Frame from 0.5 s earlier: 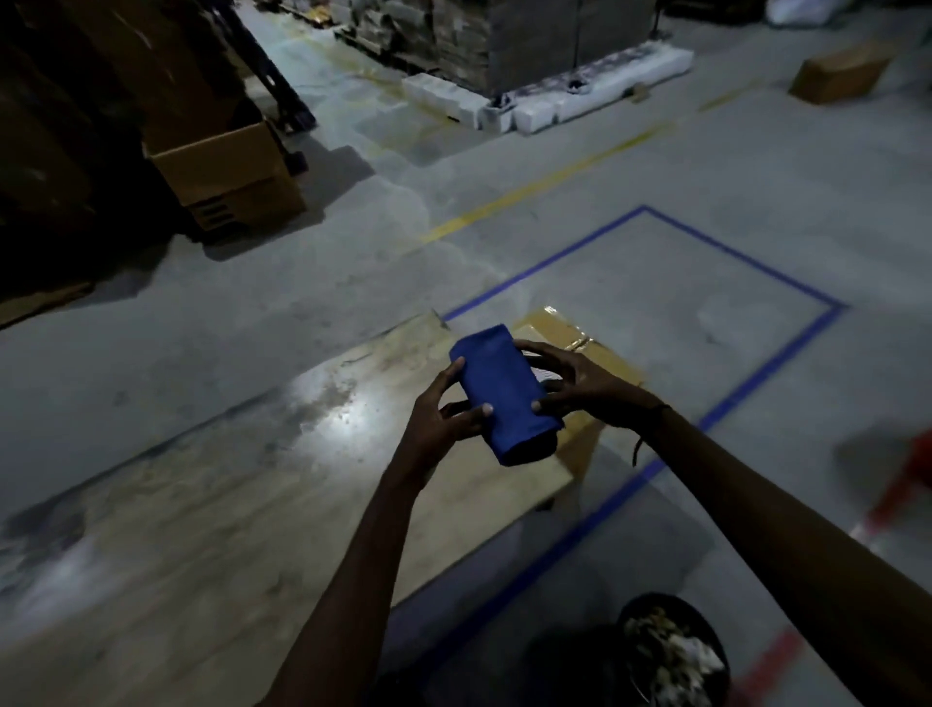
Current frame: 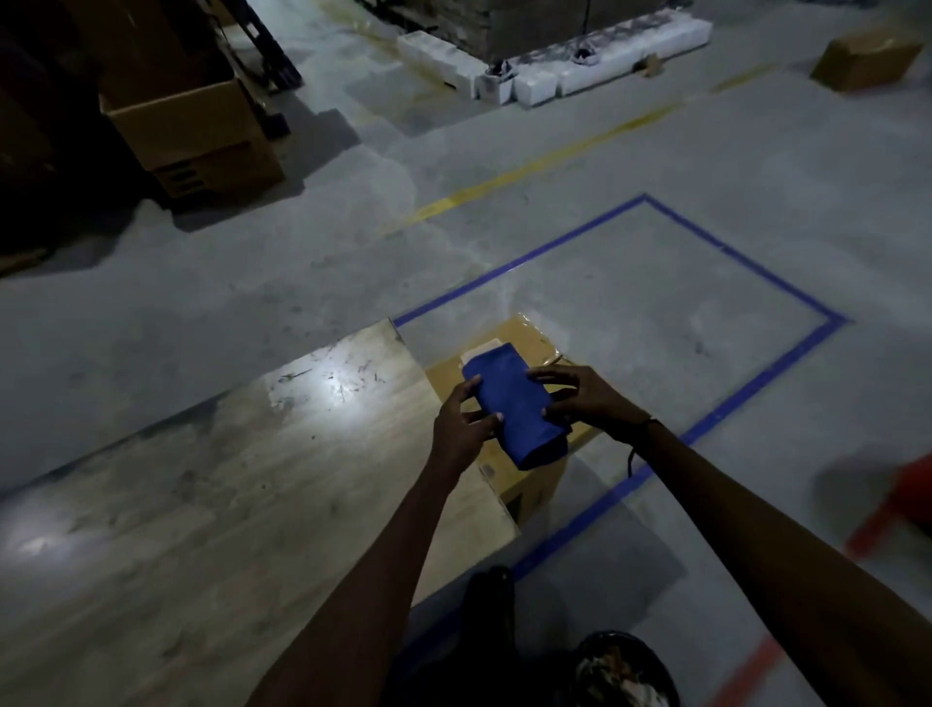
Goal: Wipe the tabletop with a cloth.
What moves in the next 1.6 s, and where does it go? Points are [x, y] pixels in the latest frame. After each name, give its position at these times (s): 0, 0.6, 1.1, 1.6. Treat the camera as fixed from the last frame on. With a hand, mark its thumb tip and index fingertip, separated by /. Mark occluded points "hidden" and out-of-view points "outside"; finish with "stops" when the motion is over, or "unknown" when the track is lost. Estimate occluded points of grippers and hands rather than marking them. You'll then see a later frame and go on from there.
folded blue cloth: [515, 404] [508, 379] [503, 386] [503, 390]
left hand: [501, 422]/[480, 384] [500, 392]/[486, 368] [497, 396]/[486, 377] [497, 402]/[486, 384]
right hand: [546, 418]/[530, 377] [534, 390]/[525, 365] [522, 395]/[520, 390] [520, 416]/[516, 399]

